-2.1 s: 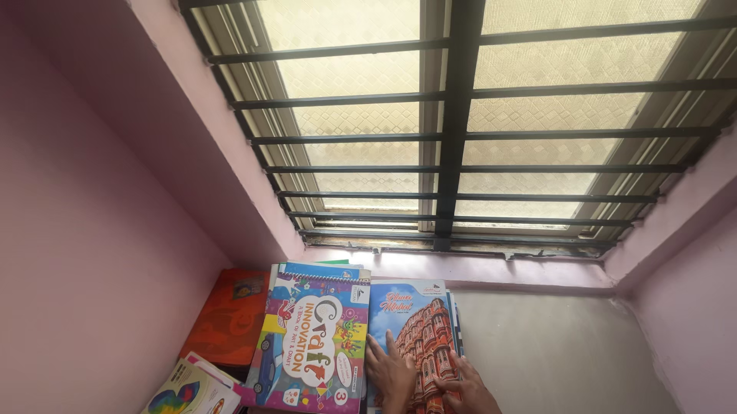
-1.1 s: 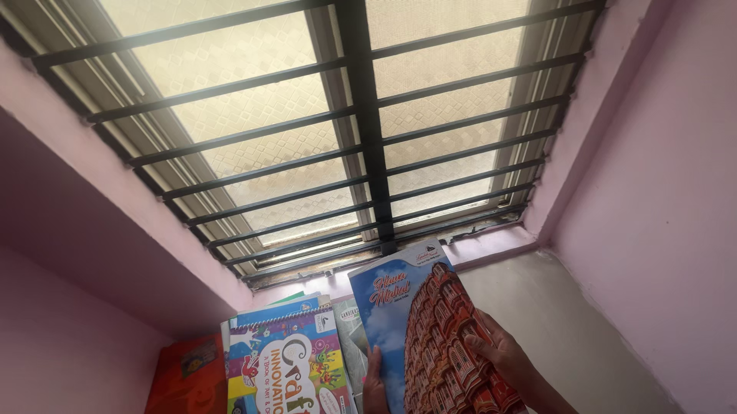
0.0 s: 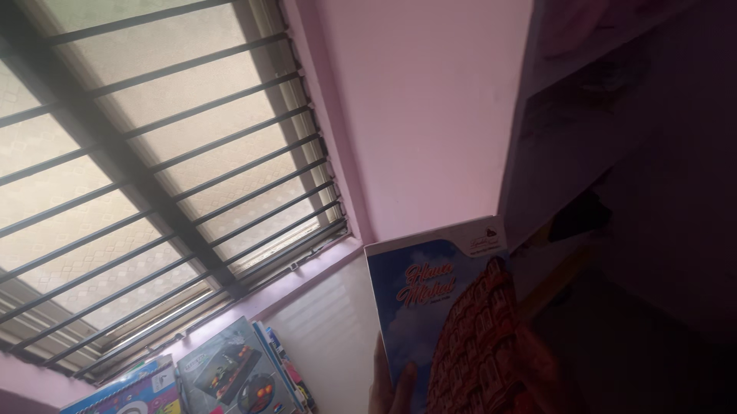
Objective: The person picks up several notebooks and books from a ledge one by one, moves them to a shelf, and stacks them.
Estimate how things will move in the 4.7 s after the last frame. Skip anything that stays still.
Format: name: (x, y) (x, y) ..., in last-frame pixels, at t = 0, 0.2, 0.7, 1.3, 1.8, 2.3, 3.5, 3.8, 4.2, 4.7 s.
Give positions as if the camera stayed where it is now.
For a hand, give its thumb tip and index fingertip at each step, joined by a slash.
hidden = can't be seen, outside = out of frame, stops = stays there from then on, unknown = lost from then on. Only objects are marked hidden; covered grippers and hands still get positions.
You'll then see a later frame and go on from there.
blue Hawa Mahal notebook: (451, 339) (528, 356) (606, 344) (562, 196) (509, 150) (472, 133) (462, 140) (455, 136) stops
left hand: (407, 362)/(384, 324) (481, 379)/(455, 331) (557, 351)/(528, 312) (516, 199)/(480, 186) (539, 203)/(519, 173) (476, 166)/(477, 146) (462, 180)/(437, 157) (488, 208)/(460, 195) (554, 242)/(513, 224) outside/(471, 403)
right hand: (506, 336)/(505, 315) (587, 364)/(588, 345) (652, 370)/(648, 362) (641, 228)/(616, 221) (550, 171)/(533, 169) (483, 185)/(478, 147) (480, 199)/(478, 156) (485, 200)/(476, 164) (495, 213)/(485, 180) (504, 335)/(493, 296)

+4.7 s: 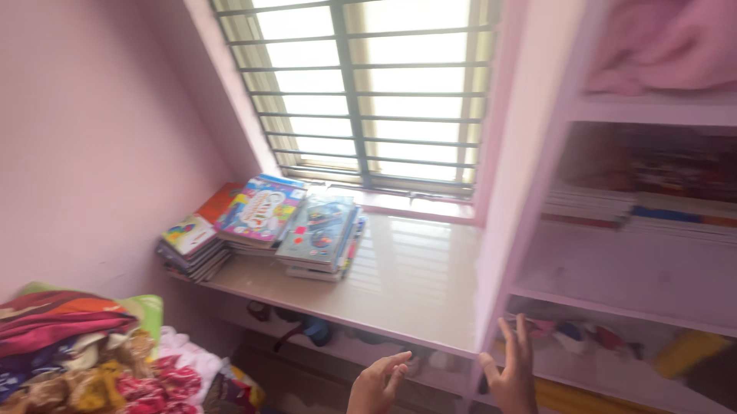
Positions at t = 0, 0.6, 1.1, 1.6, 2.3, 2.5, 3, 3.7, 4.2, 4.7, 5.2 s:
grey notebook with fruit picture: (319, 230) (319, 230) (319, 230) (319, 230) (351, 234) (357, 239) (353, 223) (357, 220) (420, 251) (508, 367) (605, 394)
left hand: (403, 367)/(407, 351) (315, 366)/(321, 356) (321, 303)/(317, 295) (335, 245)/(321, 234) (339, 233)/(333, 227) (338, 240)/(332, 238) (335, 223)/(334, 226) (335, 219)/(341, 211) (380, 242)/(391, 229) (452, 336)/(471, 311) (541, 358)/(557, 332)
right hand: (483, 356)/(503, 321) (374, 350)/(375, 329) (347, 280)/(347, 266) (340, 253)/(350, 230) (360, 265)/(384, 258) (369, 259)/(389, 261) (373, 237)/(379, 242) (387, 243)/(406, 252) (457, 311)/(462, 326) outside outside

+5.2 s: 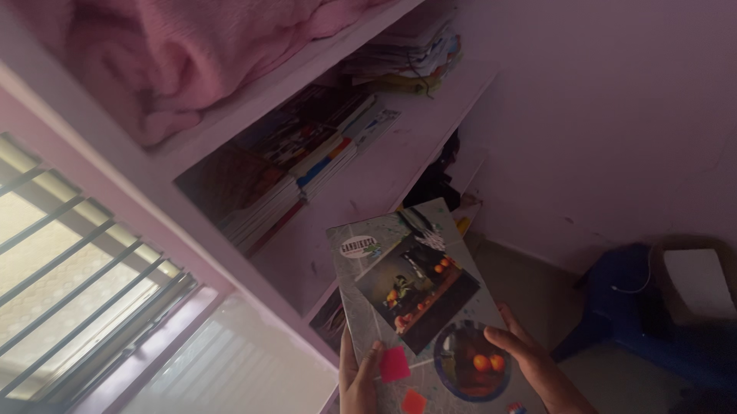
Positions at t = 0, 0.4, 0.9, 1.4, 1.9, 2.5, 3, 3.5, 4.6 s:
grey notebook with fruit picture: (424, 316) (405, 211) (373, 165) (320, 172) (283, 182) (272, 189) (266, 180) (264, 181) hidden
left hand: (378, 344)/(359, 312) (368, 226)/(345, 219) (336, 187)/(310, 193) (309, 208)/(285, 203) (314, 223)/(284, 207) (277, 206)/(255, 195) (269, 207)/(239, 197) (353, 236)/(318, 231) outside
right hand: (535, 398)/(496, 335) (471, 240)/(474, 222) (430, 176)/(421, 168) (365, 196)/(346, 158) (316, 211)/(295, 172) (308, 193)/(288, 176) (322, 214)/(309, 177) (341, 224)/(321, 193) outside

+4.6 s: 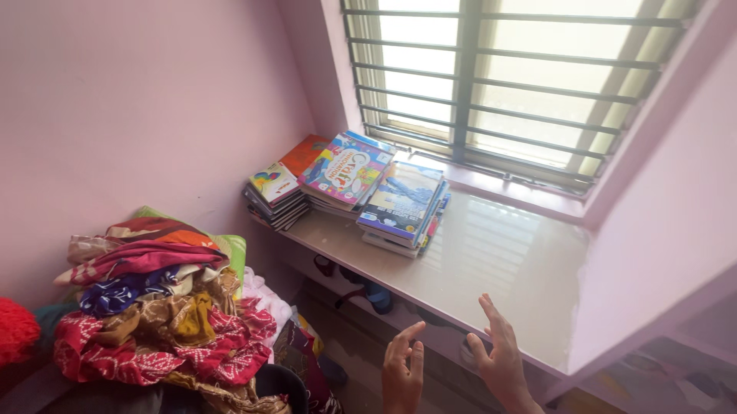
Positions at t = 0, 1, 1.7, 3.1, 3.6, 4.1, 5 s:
airplane cover notebook: (402, 199) (402, 199) (429, 214) (511, 217) (660, 377) outside outside
left hand: (419, 341)/(420, 323) (408, 208)/(409, 204) (422, 218)/(417, 196) (477, 207)/(482, 194) (588, 325)/(615, 296) (661, 386)/(685, 355) outside
right hand: (472, 337)/(484, 298) (429, 241)/(440, 224) (444, 244)/(452, 252) (525, 257)/(549, 256) outside outside outside

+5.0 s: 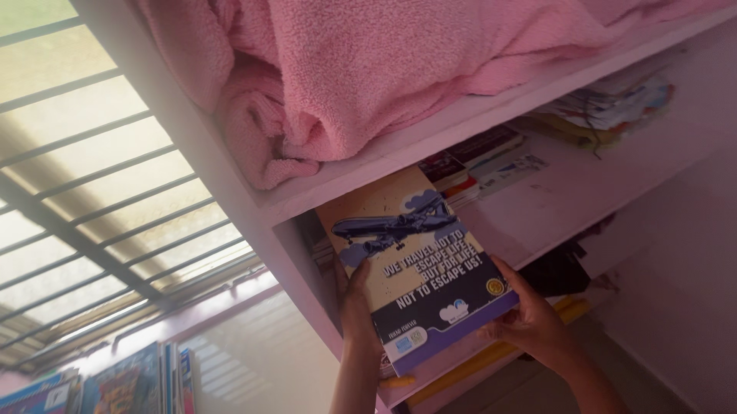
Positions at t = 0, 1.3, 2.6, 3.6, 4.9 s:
airplane cover notebook: (412, 265) (368, 207) (378, 224) stops
Venice cover notebook: (124, 389) (124, 389) (124, 389) (124, 389) (147, 412)
left hand: (366, 264)/(346, 250) (365, 228)/(344, 207) (428, 321)/(395, 291) outside outside
right hand: (481, 325)/(492, 258) (370, 225)/(382, 184) (390, 261)/(397, 212) outside (187, 413)/(199, 409)

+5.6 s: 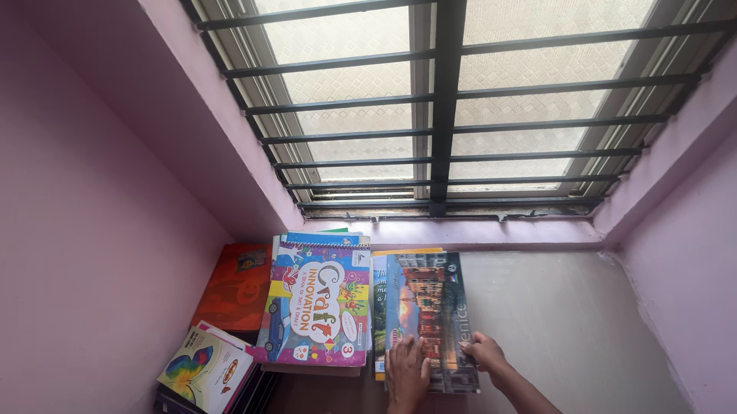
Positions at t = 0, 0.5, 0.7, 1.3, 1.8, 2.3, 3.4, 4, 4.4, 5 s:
Venice cover notebook: (430, 321) (458, 349) (466, 358) (585, 381) outside hidden outside outside outside outside
left hand: (428, 363)/(420, 337) (429, 358)/(403, 341) (430, 347)/(426, 337) (507, 367)/(488, 324) outside outside outside outside outside outside
right hand: (462, 343)/(463, 346) (488, 363)/(495, 357) (501, 370)/(504, 357) outside/(631, 390) outside outside outside outside outside outside

